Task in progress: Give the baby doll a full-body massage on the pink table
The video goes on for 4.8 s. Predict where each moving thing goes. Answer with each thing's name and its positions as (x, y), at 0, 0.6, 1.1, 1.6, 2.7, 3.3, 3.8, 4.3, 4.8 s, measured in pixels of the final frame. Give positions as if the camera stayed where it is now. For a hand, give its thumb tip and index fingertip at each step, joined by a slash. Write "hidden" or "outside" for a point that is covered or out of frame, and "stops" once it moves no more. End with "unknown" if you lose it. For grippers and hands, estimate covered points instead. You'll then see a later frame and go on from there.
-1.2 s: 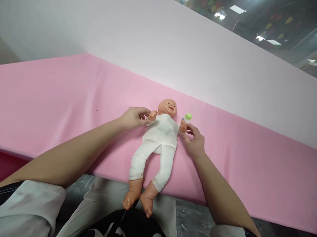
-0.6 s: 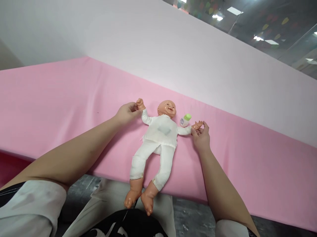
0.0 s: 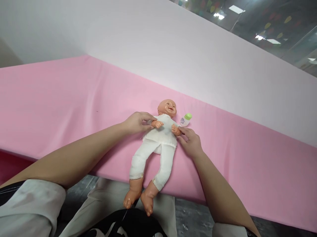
left hand: (154, 127)/(157, 121) (141, 110)/(138, 105) (155, 128)/(157, 123) (150, 118)/(150, 113) (153, 130)/(156, 125) (141, 110)/(139, 110) (150, 120)/(151, 115) (154, 129)/(157, 123) unknown
right hand: (179, 136)/(178, 127) (192, 128)/(197, 124) (177, 136)/(175, 130) (188, 129)/(190, 122) (174, 139)/(169, 134) (193, 128)/(200, 125) (186, 132)/(194, 122) (176, 137)/(175, 129) (194, 127)/(201, 125)

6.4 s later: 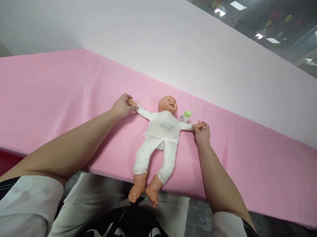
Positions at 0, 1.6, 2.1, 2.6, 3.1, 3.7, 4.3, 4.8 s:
left hand: (138, 109)/(132, 100) (154, 133)/(163, 121) (156, 150)/(161, 141) (159, 141)/(167, 138) (155, 127)/(161, 123) (155, 156)/(162, 157) (154, 127)/(159, 124) (156, 139)/(161, 138)
right hand: (193, 125)/(201, 122) (177, 128)/(176, 120) (193, 123)/(196, 119) (194, 123)/(201, 121) (176, 128)/(175, 122) (192, 127)/(196, 125) (178, 128)/(176, 119) (189, 123)/(193, 117)

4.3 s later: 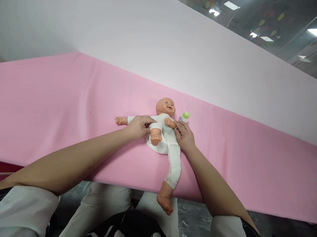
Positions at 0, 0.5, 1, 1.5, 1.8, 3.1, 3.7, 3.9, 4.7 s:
left hand: (152, 130)/(157, 126) (155, 142)/(160, 140) (158, 156)/(162, 157) (154, 129)/(156, 128) (154, 140)/(159, 141) (152, 136)/(156, 138) (154, 154)/(155, 157) (153, 137)/(154, 138) (151, 136)/(149, 137)
right hand: (177, 129)/(175, 121) (188, 124)/(191, 118) (192, 125)/(197, 123) (175, 130)/(173, 124) (189, 124)/(192, 118) (184, 126)/(190, 118) (191, 124)/(198, 120) (181, 127)/(182, 120) unknown

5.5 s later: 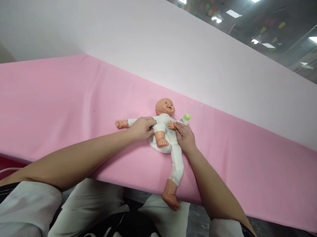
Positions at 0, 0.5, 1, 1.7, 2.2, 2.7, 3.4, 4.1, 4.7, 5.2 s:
baby doll with white cloth body: (165, 136) (166, 136) (167, 138) (156, 131) stops
left hand: (154, 130)/(152, 131) (154, 140)/(150, 139) (156, 162)/(156, 160) (154, 121)/(148, 122) (154, 120)/(147, 109) (153, 121)/(145, 100) (156, 130)/(161, 124) unknown
right hand: (177, 131)/(173, 124) (191, 127)/(199, 121) (188, 132)/(193, 126) (168, 145)/(162, 135) (149, 165)/(139, 161) (172, 138)/(171, 129) (163, 143)/(167, 127) (146, 184)/(141, 174) (164, 141)/(165, 128) (149, 182)/(144, 168)

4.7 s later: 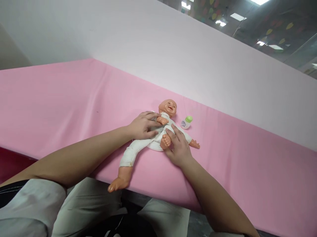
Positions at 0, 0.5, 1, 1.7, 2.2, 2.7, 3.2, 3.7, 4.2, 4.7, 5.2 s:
left hand: (157, 132)/(163, 125) (145, 109)/(144, 100) (144, 108)/(144, 101) (153, 119)/(155, 109) (138, 104)/(136, 102) (155, 128)/(159, 119) (150, 116)/(151, 106) (144, 111)/(141, 102) (158, 131)/(163, 121) (147, 111)/(147, 103) (142, 108)/(140, 102)
right hand: (164, 143)/(166, 130) (148, 184)/(144, 170) (153, 172)/(151, 160) (160, 153)/(159, 139) (144, 179)/(141, 168) (166, 146)/(171, 133) (164, 154)/(164, 140) (152, 177)/(145, 166) (170, 143)/(170, 129) (162, 163)/(159, 151) (150, 178)/(145, 169)

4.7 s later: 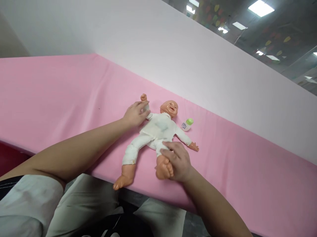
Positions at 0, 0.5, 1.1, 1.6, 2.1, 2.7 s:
left hand: (149, 111)/(149, 102) (143, 107)/(142, 102) (158, 126)/(163, 120) (148, 109)/(147, 102) (141, 106)/(140, 102) (158, 131)/(165, 121)
right hand: (162, 163)/(161, 151) (150, 177)/(145, 168) (168, 142)/(171, 128) (160, 164)/(158, 150) (148, 177)/(142, 166) (167, 142)/(170, 128)

